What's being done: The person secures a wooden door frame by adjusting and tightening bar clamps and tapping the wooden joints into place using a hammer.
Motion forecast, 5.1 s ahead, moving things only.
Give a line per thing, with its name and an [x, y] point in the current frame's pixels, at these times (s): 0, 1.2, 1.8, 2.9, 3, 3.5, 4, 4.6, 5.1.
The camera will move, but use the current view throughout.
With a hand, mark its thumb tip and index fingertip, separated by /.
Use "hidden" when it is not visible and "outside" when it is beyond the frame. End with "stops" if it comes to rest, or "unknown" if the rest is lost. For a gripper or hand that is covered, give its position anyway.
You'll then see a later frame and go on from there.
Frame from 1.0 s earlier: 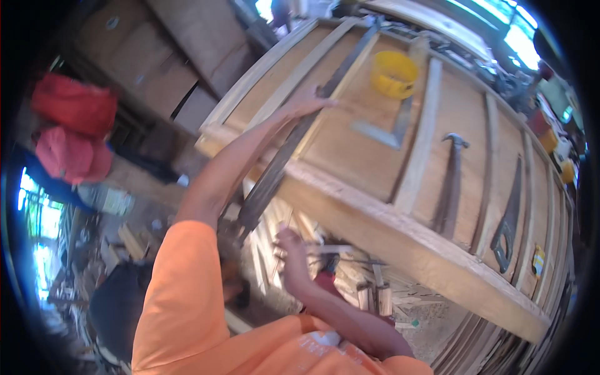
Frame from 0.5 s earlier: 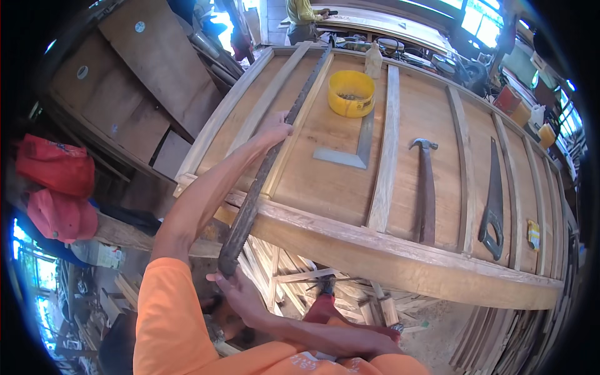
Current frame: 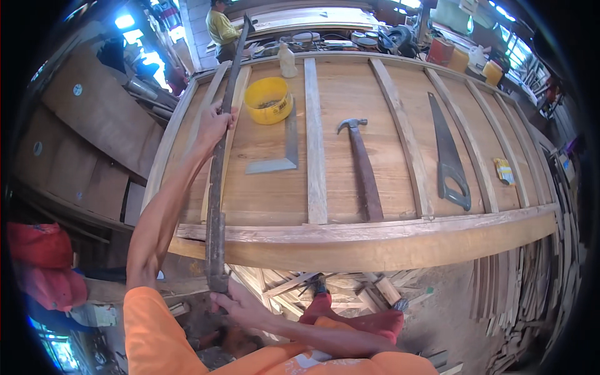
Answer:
long dark metal bar clamp: [220, 145] [416, 162] [420, 187] [436, 189] [437, 192] [439, 203] stops
small wooden block: hidden [193, 242] [193, 242] [189, 242] [192, 248] [420, 244] [425, 239] stops
left hand: [231, 114]/[235, 107] [412, 132]/[405, 125] [415, 141]/[405, 128] [177, 245]/[176, 234] [178, 248]/[179, 240] [411, 249]/[413, 239] [419, 244]/[419, 237] [448, 194]/[433, 179] [438, 151]/[416, 125]
right hand: [214, 293]/[214, 293] [409, 298]/[407, 295] [413, 301]/[410, 297] [432, 298]/[429, 297] [430, 298]/[427, 297] [430, 296]/[426, 295] [428, 298]/[425, 295] stops

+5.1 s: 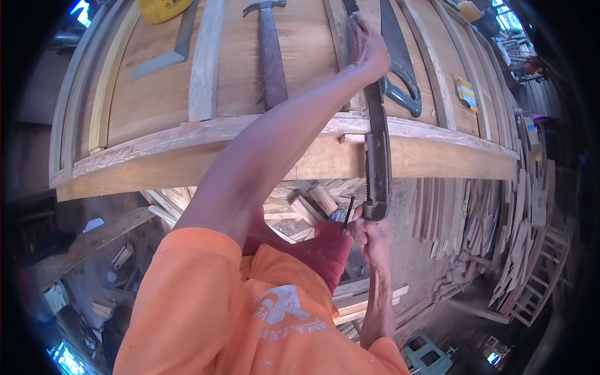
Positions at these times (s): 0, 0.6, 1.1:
right hand: [359, 219]/[355, 215] [357, 230]/[352, 220] [342, 250]/[354, 218]

